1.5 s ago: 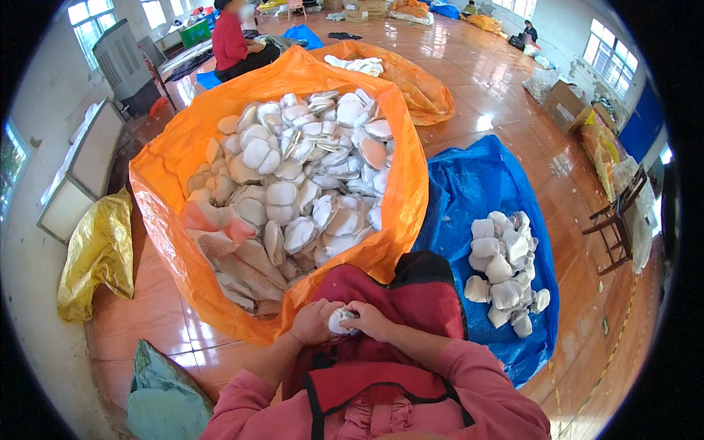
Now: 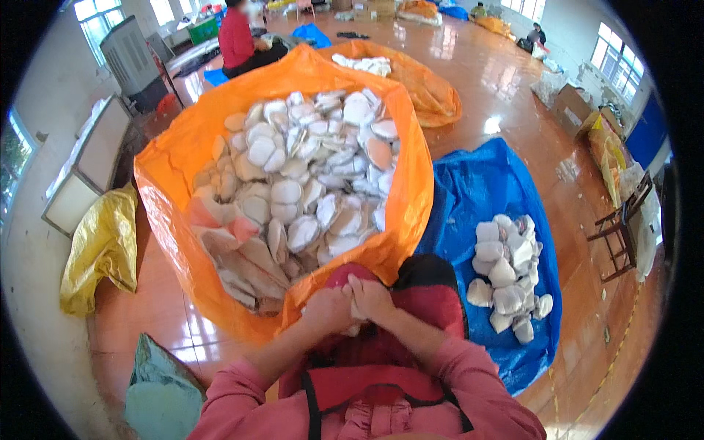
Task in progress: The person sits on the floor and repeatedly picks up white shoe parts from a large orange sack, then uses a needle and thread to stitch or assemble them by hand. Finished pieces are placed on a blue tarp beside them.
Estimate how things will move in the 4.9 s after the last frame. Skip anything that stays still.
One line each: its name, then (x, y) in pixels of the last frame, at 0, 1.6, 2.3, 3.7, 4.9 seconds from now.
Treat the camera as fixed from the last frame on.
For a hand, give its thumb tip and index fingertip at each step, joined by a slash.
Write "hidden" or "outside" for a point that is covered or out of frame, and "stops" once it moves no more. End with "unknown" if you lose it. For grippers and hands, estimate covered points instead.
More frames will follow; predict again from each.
white and grey plush fabric piece: (354, 312) (417, 322) (411, 315) (420, 298) (420, 294)
left hand: (363, 318)/(347, 294) (415, 318)/(398, 312) (409, 309)/(407, 300) (414, 295)/(403, 289) (417, 289)/(409, 270)
right hand: (352, 283)/(351, 282) (425, 291)/(423, 294) (426, 283)/(424, 294) (432, 272)/(428, 267) (429, 286)/(435, 279)

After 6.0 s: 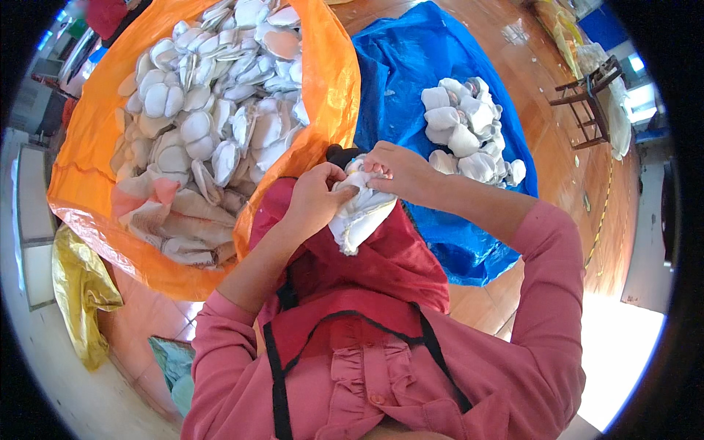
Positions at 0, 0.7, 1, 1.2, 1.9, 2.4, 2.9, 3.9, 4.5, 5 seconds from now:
white and grey plush fabric piece: (360, 207) (366, 209) (372, 208) (374, 208) (379, 209) (377, 204) (368, 200) stops
left hand: (355, 191)/(343, 184) (360, 195)/(346, 186) (365, 194)/(350, 185) (366, 195)/(353, 187) (369, 195)/(360, 186) (367, 193)/(362, 185) (357, 183)/(348, 177) (348, 193)/(338, 179) (347, 194)/(340, 182) (348, 195)/(345, 179)
right hand: (371, 186)/(369, 170) (374, 186)/(373, 177) (376, 186)/(375, 176) (382, 190)/(378, 180) (384, 190)/(387, 180) (389, 195)/(387, 182) (374, 182)/(372, 168) (361, 180)/(360, 168) (369, 183)/(365, 174) (386, 183)/(375, 170)

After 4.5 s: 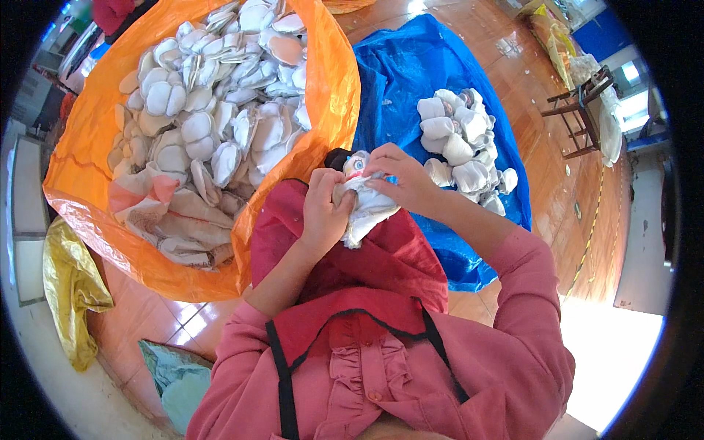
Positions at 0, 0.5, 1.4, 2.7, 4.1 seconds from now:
white and grey plush fabric piece: (365, 200) (369, 199) (369, 205) (365, 197) (367, 215)
left hand: (350, 195)/(344, 182) (351, 196)/(349, 179) (353, 202)/(350, 190) (350, 174)/(349, 167) (348, 193)/(350, 184)
right hand: (373, 184)/(369, 175) (388, 185)/(378, 172) (382, 197)/(372, 184) (367, 170)/(372, 159) (370, 198)/(364, 184)

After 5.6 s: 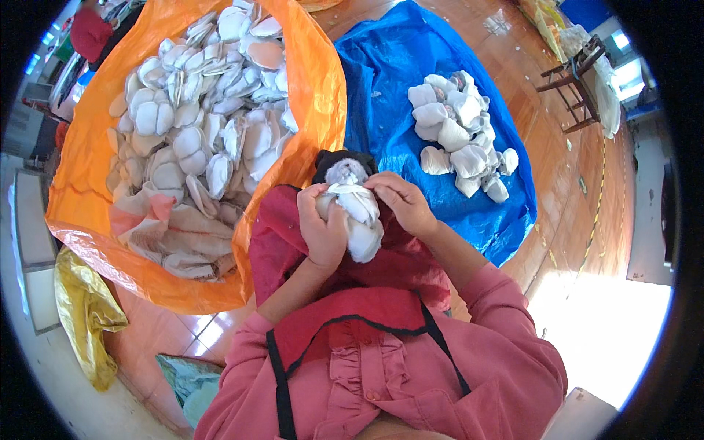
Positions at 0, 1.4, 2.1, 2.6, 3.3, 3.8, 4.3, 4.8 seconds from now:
white and grey plush fabric piece: (353, 207) (352, 213) (351, 207) (345, 208) (338, 201) (348, 205) (351, 203) (351, 189)
left hand: (332, 204)/(323, 186) (344, 204)/(341, 183) (348, 208)/(329, 193) (337, 208)/(325, 209) (323, 185)/(311, 192) (325, 183)/(327, 185) (349, 199)/(337, 181) (350, 196)/(342, 184)
right hand: (373, 194)/(367, 182) (346, 181)/(354, 173) (331, 176)/(339, 168) (340, 177)/(343, 176) (349, 187)/(343, 173) (353, 186)/(350, 166) (339, 177)/(346, 162) (333, 150)/(339, 147)

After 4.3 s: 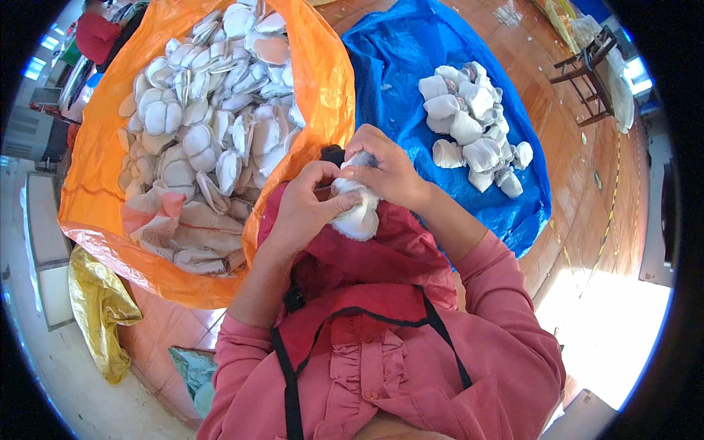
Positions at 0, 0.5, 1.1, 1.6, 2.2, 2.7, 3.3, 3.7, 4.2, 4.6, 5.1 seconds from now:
white and grey plush fabric piece: (355, 200) (356, 185) (354, 191) (356, 194) (345, 186) (347, 184) (348, 183) (347, 189) (345, 201) (346, 197) (348, 194)
left hand: (353, 196)/(341, 177) (356, 192)/(346, 181) (341, 179)/(341, 178) (340, 189)/(333, 183) (316, 182)/(311, 176) (320, 172)/(315, 170) (341, 181)/(328, 170) (351, 188)/(334, 162) (334, 206)/(332, 186) (338, 210)/(336, 201) (349, 218)/(339, 202)
right hand: (342, 174)/(349, 158) (336, 145)/(344, 143) (336, 141)/(347, 140) (324, 153)/(331, 148) (345, 167)/(333, 141) (332, 158)/(335, 141) (327, 148)/(332, 146) (326, 139)/(334, 145) (319, 152)/(327, 165) (318, 149)/(322, 163) (319, 152)/(327, 166)

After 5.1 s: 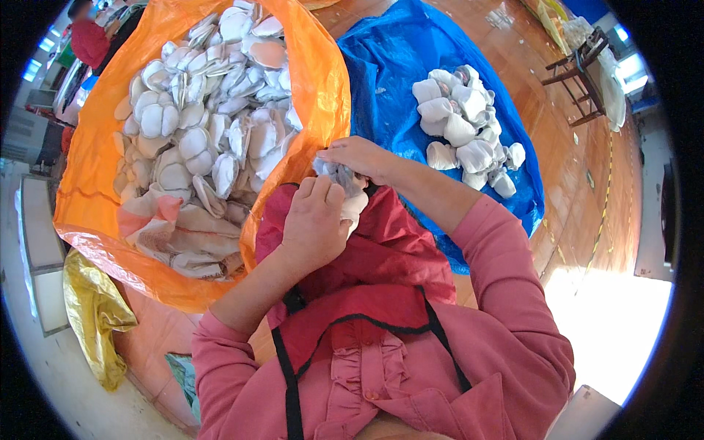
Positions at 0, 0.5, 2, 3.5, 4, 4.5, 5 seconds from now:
white and grey plush fabric piece: (347, 195) (340, 191) (363, 192) (372, 168) (363, 163) (364, 173) (365, 190)
left hand: (348, 218)/(339, 202) (335, 208)/(328, 204) (350, 201)/(341, 199) (369, 190)/(350, 175) (367, 181)/(348, 160) (360, 181)/(347, 169) (361, 185)/(348, 175)
right hand: (318, 154)/(325, 168) (328, 147)/(320, 146) (349, 163)/(357, 149) (370, 150)/(389, 135) (360, 140)/(382, 128) (363, 141)/(370, 135) (375, 169)/(368, 152)

